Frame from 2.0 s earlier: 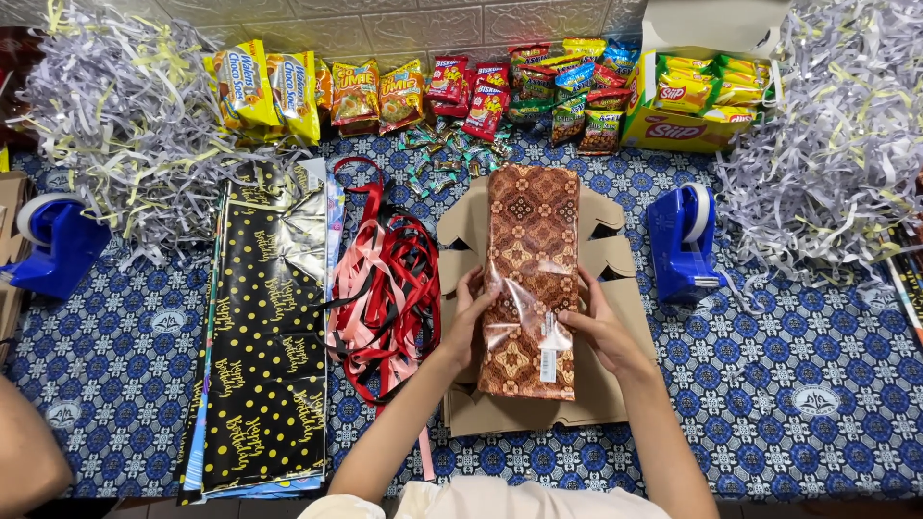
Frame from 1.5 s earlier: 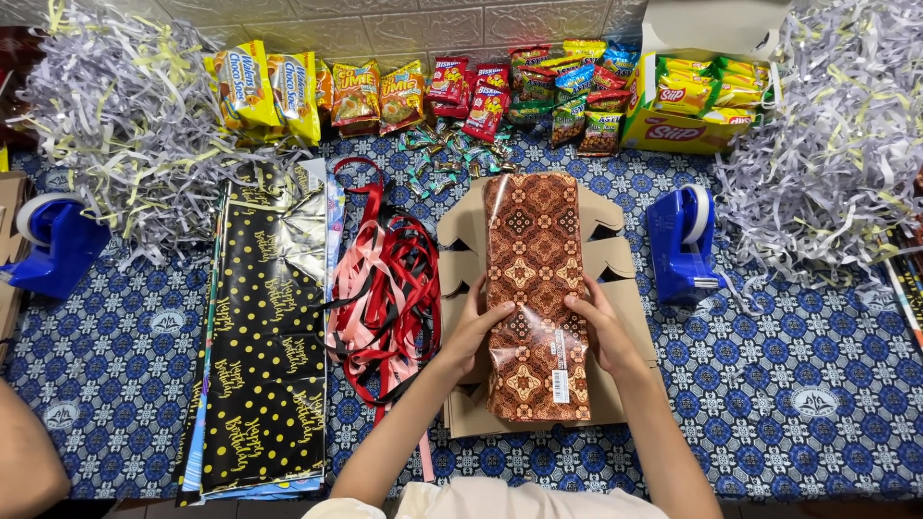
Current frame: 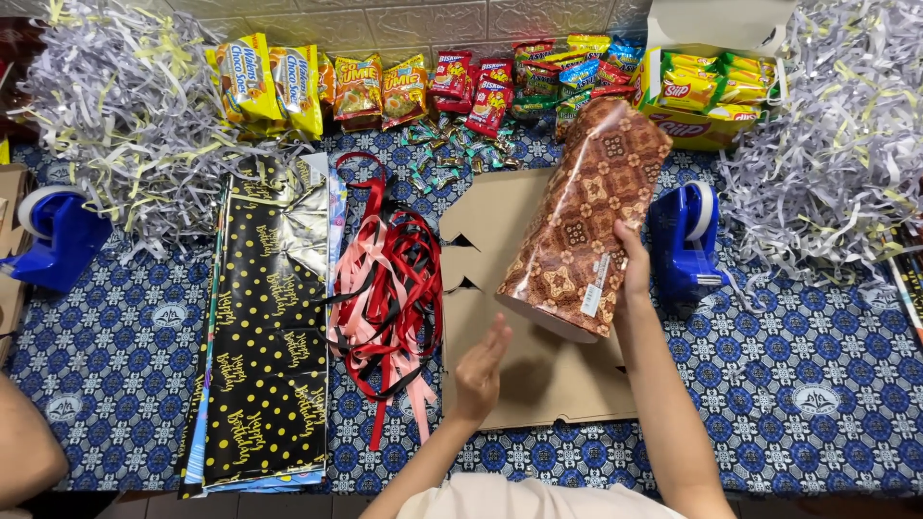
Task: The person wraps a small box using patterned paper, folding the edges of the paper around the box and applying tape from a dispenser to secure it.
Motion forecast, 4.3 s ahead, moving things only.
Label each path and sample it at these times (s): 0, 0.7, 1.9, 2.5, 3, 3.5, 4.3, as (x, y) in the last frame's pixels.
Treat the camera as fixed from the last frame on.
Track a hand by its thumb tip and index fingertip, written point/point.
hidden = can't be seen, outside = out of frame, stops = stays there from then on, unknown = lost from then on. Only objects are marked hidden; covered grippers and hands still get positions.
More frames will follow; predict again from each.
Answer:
box wrapped in brown batik paper: (586, 219) (526, 264) (533, 275) (513, 262) (569, 301) (577, 318) (568, 314)
left hand: (499, 352)/(511, 336) (509, 278)/(472, 266) (522, 291)/(479, 293) (508, 284)/(460, 285) (511, 285)/(506, 277) (508, 200)/(506, 207) (509, 206)/(496, 214)
right hand: (627, 229)/(618, 223) (551, 302)/(568, 248) (605, 328)/(612, 315) (597, 354)/(602, 302) (592, 303)/(607, 277) (605, 324)/(621, 294) (588, 323)/(610, 283)

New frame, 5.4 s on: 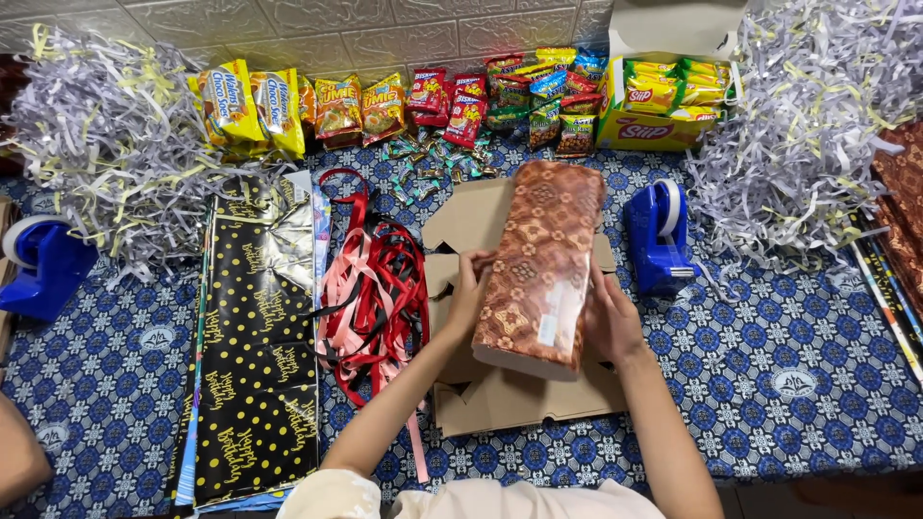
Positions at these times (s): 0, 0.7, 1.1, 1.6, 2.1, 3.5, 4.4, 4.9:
box wrapped in brown batik paper: (541, 267) (534, 248) (540, 243) (529, 246) (528, 241) (532, 227) (524, 215) (519, 213)
left hand: (491, 267)/(488, 255) (484, 280)/(489, 248) (488, 274)/(491, 244) (494, 300)/(477, 225) (511, 307)/(473, 223) (508, 283)/(479, 221) (513, 303)/(469, 247) (520, 350)/(523, 314)
right hand: (605, 278)/(586, 253) (585, 305)/(585, 247) (583, 324)/(588, 239) (580, 308)/(576, 244) (588, 298)/(569, 253) (539, 295)/(563, 238) (529, 279)/(593, 218) (539, 286)/(585, 224)

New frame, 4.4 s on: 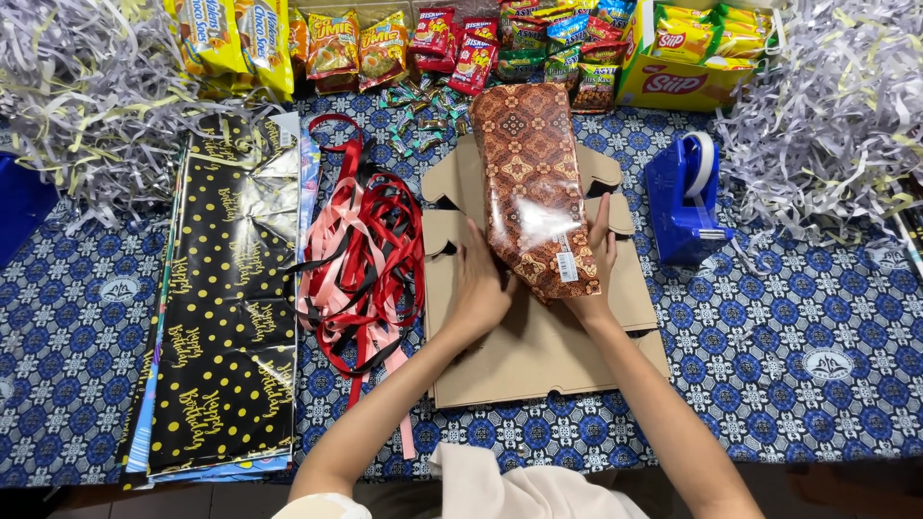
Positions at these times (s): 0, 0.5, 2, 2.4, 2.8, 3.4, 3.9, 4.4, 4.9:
left hand: (518, 281)/(473, 219) (522, 331)/(528, 294) (531, 332)/(526, 303) (531, 333)/(526, 304) (479, 279)/(483, 258) (462, 257)/(471, 224) (530, 216)/(540, 189) (545, 201)/(542, 174) (534, 200)/(543, 190)
right hand: (535, 258)/(608, 193) (545, 266)/(599, 200) (580, 307)/(556, 312) (585, 294)/(580, 291) (542, 311)/(546, 310) (583, 268)/(598, 258) (558, 222)/(569, 167) (553, 203)/(559, 160) (549, 204)/(554, 189)

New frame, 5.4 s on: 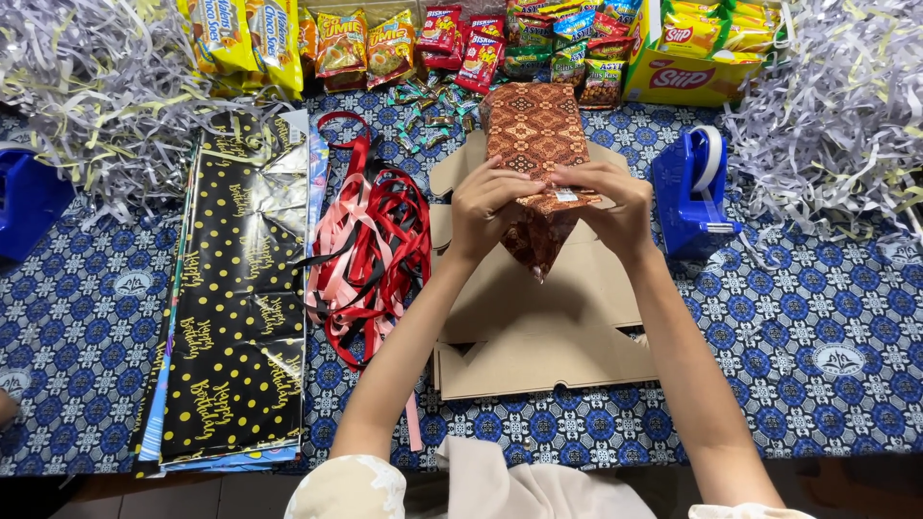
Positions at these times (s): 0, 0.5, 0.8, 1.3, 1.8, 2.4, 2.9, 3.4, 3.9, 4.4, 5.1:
left hand: (534, 194)/(540, 189) (530, 207)/(541, 206) (535, 243)/(542, 245) (537, 268)/(545, 265) (496, 242)/(499, 240) (488, 232)/(486, 234) (530, 269)/(538, 261) (533, 269)/(543, 265) (531, 260)/(547, 259) (528, 269)/(551, 263) (552, 305)/(557, 272)
right hand: (551, 200)/(555, 180) (548, 215)/(556, 219) (553, 253)/(556, 256) (553, 278)/(546, 283) (548, 282)/(541, 284) (551, 280)/(537, 280) (550, 279)/(545, 276) (569, 241)/(564, 249) (580, 252)/(560, 240) (558, 275)/(554, 250) (566, 246)/(562, 252)

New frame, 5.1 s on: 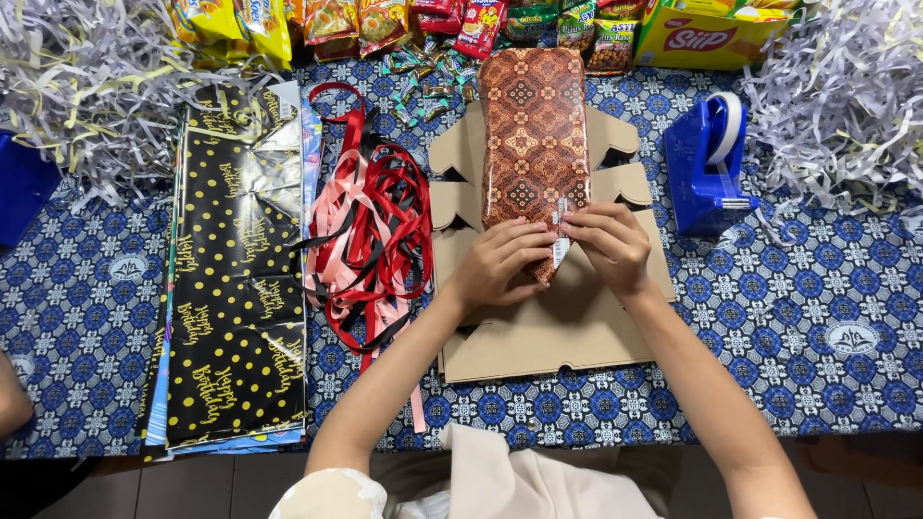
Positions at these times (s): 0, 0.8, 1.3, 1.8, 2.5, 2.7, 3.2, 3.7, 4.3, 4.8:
left hand: (550, 286)/(555, 251) (535, 253)/(551, 244) (534, 250)/(550, 242) (535, 248)/(546, 242) (507, 224)/(524, 225) (492, 228)/(530, 208) (505, 232)/(504, 174) (503, 214)/(511, 182) (521, 214)/(517, 189) (497, 202)/(490, 158)
right hand: (565, 224)/(561, 230) (566, 222)/(562, 227) (551, 249)/(550, 248) (552, 263)/(540, 266) (553, 256)/(546, 260) (537, 259)/(533, 256) (553, 241)/(545, 241) (550, 242)/(541, 245) (543, 247)/(539, 246) (547, 243)/(531, 236)

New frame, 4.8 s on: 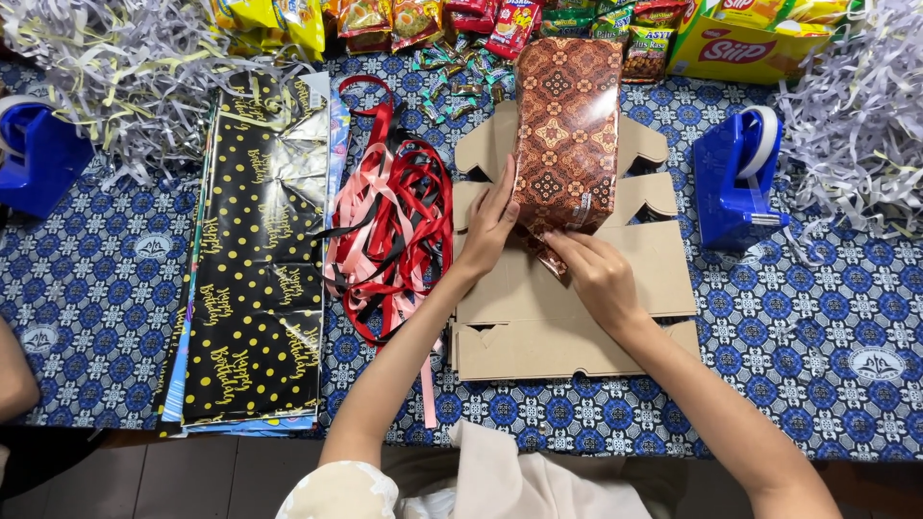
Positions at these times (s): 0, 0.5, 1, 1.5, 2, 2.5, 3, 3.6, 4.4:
left hand: (518, 202)/(513, 158) (557, 257)/(556, 242) (551, 243)/(551, 219) (555, 253)/(561, 239) (540, 245)/(553, 244) (539, 248)/(558, 247) (536, 238)/(553, 244) (535, 246)/(544, 228) (543, 215)/(545, 171)
right hand: (566, 246)/(549, 239) (561, 245)/(579, 246) (569, 242)/(570, 250) (569, 245)/(563, 245) (573, 245)/(567, 240) (573, 247)/(567, 246) (567, 241)/(612, 183) (574, 230)/(609, 159) (561, 242)/(567, 237)

